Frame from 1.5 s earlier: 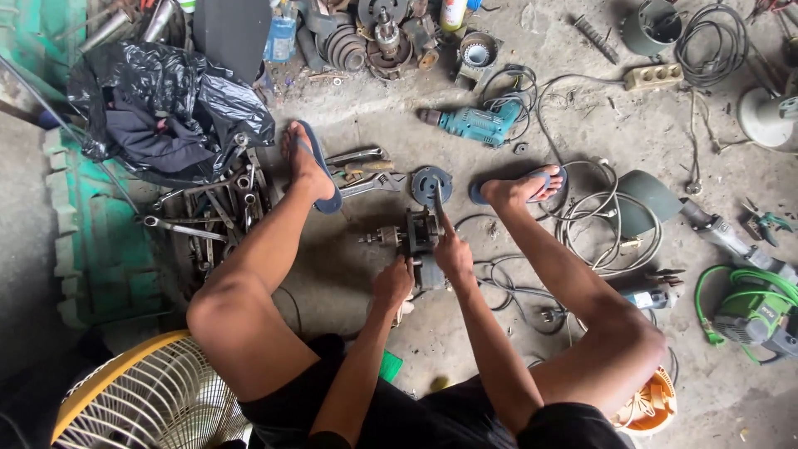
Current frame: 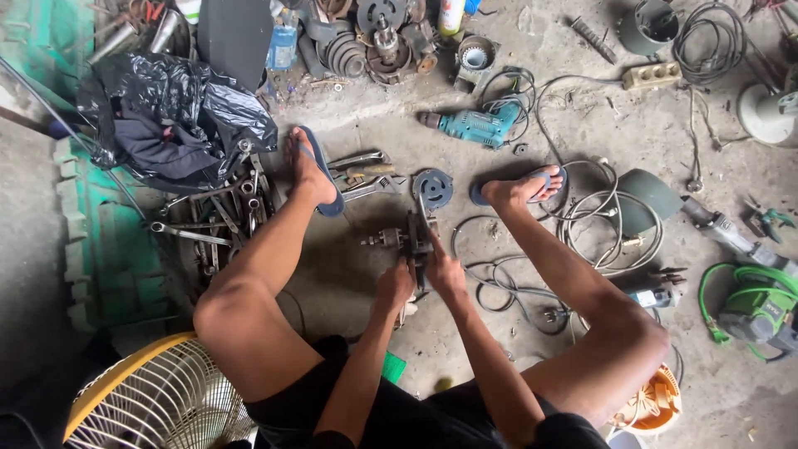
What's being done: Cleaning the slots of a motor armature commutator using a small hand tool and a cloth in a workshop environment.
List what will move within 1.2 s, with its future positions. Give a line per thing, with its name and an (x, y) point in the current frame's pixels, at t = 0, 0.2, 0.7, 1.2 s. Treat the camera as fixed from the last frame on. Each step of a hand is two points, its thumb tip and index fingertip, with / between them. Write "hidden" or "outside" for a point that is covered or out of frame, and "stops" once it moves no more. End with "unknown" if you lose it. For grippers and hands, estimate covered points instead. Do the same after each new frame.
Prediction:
flat metal hand file: (426, 221) (441, 252) (435, 247) (423, 217)
right hand: (434, 258)/(432, 233) (444, 287)/(444, 263) (441, 283)/(438, 257) (430, 255)/(426, 230)

